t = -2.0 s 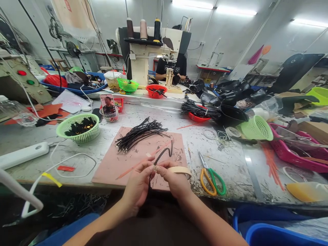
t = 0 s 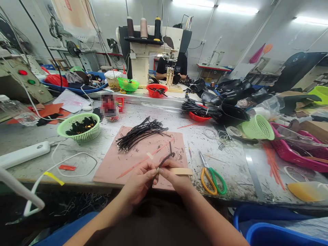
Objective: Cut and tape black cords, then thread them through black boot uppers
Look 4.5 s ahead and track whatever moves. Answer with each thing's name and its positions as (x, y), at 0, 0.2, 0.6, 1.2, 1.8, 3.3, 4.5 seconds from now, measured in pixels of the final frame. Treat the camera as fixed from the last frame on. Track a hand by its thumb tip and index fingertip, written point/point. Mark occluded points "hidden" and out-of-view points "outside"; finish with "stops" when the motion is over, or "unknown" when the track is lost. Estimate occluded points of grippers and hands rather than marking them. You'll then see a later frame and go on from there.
scissors with yellow and green handles: (210, 176) (210, 176) (210, 176) (210, 176) hidden (177, 197) (215, 181)
roll of beige masking tape: (181, 172) (181, 173) (181, 171) (180, 174) (187, 139) (184, 141) (184, 141)
black braided cord: (167, 156) (170, 159) (170, 156) (170, 166) (138, 166) (160, 161) (159, 158)
left hand: (159, 169)/(154, 172) (160, 171)/(156, 174) (162, 174)/(161, 177) (158, 172)/(158, 179) (150, 172)/(146, 178) (157, 168)/(154, 172) (156, 165)/(153, 169)
right hand: (158, 169)/(158, 170) (158, 169)/(161, 170) (160, 172)/(159, 174) (158, 171)/(158, 178) (177, 143)/(175, 143) (172, 204)/(166, 191) (193, 173)/(185, 168)

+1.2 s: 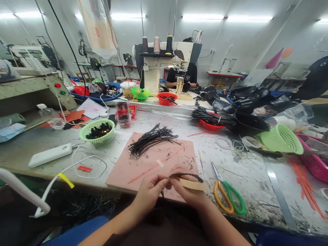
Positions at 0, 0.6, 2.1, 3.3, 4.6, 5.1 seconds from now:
scissors with yellow and green handles: (224, 191) hidden (190, 208) (226, 194) stops
roll of beige masking tape: (192, 184) (198, 146) (197, 149) stops
black braided cord: (182, 174) (150, 171) (171, 168) (170, 164) (155, 143) hidden
black braided cord: hidden hidden hidden (161, 197) (122, 181) (136, 185)
left hand: (169, 179)/(170, 187) (161, 178)/(157, 184) (169, 175)/(165, 179) (167, 172)/(164, 176) (125, 177)/(124, 178) (136, 191)/(137, 188)
right hand: (170, 178)/(170, 185) (188, 150)/(186, 150) (183, 215)/(177, 200) (205, 184)/(197, 177) (149, 148)/(145, 149) (139, 184)/(137, 189)

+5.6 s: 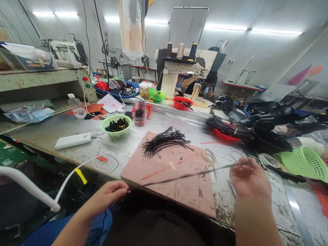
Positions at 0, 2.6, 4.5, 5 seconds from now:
black braided cord: (192, 175) hidden (176, 215) (213, 208)
left hand: (131, 190)/(130, 194) outside unknown
right hand: (244, 154)/(248, 161) outside/(111, 229) (178, 220)/(177, 225) (241, 209)/(237, 214)

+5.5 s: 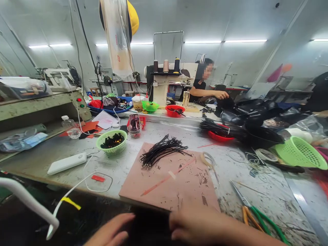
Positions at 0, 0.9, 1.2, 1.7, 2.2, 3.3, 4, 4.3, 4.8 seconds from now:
roll of beige masking tape: (208, 159) (208, 159) (208, 159) (208, 159) hidden hidden hidden (211, 156) (212, 190)
black braided cord: (191, 198) (167, 181) (169, 178) (169, 181) (169, 178) (173, 179) (174, 177) (173, 172) (189, 167)
left hand: (136, 236)/(143, 223) (141, 199)/(141, 202) (145, 194)/(142, 199) (144, 195)/(142, 200) (147, 192)/(144, 199) (146, 198)/(145, 202) (145, 197)/(144, 202) (150, 185)/(146, 192) (177, 178)/(172, 181)
right hand: (178, 238)/(174, 235) (200, 159)/(199, 162) (203, 156)/(200, 158) (198, 159)/(196, 157) (199, 157)/(199, 159) (201, 158)/(203, 158) (201, 158)/(201, 157) (212, 159)/(211, 158) (194, 181)/(201, 187)

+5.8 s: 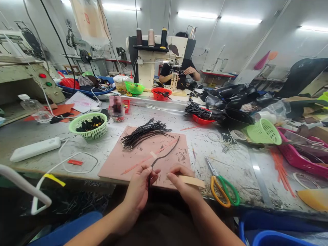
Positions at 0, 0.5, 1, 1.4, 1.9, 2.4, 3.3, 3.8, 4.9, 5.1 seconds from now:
scissors with yellow and green handles: (220, 184) (220, 184) (220, 184) (220, 184) (220, 184) (220, 184) (220, 184) (220, 184) (188, 206) (186, 205)
roll of beige masking tape: (191, 181) (180, 178) (180, 178) (184, 179) (185, 179) (184, 176) (194, 156) (203, 148) stops
black braided cord: (167, 153) (171, 156) (170, 154) (171, 157) (180, 167) (185, 165) (185, 165) (179, 159) stops
left hand: (153, 168)/(148, 171) (160, 172)/(156, 176) (159, 174)/(159, 178) (161, 173)/(159, 177) (164, 175)/(161, 179) (164, 176)/(161, 185) (162, 176)/(158, 184) (162, 177)/(159, 184) (165, 176)/(162, 182) (163, 175)/(161, 181)
right hand: (167, 174)/(170, 178) (160, 173)/(166, 167) (160, 173)/(163, 172) (162, 174)/(163, 175) (163, 174)/(165, 174) (163, 177)/(164, 177) (182, 156)/(177, 156) (205, 154)/(208, 156) (182, 216)/(174, 204) (180, 215)/(173, 203)

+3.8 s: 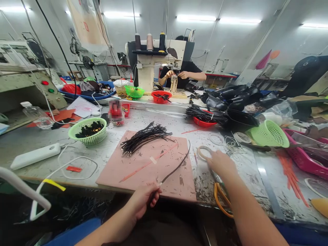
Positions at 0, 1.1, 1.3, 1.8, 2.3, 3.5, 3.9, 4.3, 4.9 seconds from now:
scissors with yellow and green handles: (220, 193) (190, 220) (188, 218) (183, 211) (213, 190) stops
roll of beige masking tape: (205, 153) (207, 153) (207, 153) (207, 153) (207, 153) (178, 181) (167, 195) (172, 196) (170, 188)
black braided cord: (179, 165) (180, 166) (180, 165) (174, 165) (178, 153) hidden hidden hidden hidden
left hand: (161, 185)/(159, 192) (164, 185)/(162, 191) (163, 184)/(161, 189) (150, 174)/(149, 179) (156, 155)/(159, 157) (163, 178)/(165, 175) (154, 186)/(149, 182) (150, 184)/(143, 183) (146, 180)/(146, 188)
right hand: (207, 159)/(210, 160) (183, 230)/(174, 215) (181, 228)/(173, 214) (179, 214)/(173, 206) (216, 192)/(215, 180) (164, 177)/(165, 175) (156, 187)/(151, 182) (152, 186)/(151, 188) (152, 179)/(154, 177)

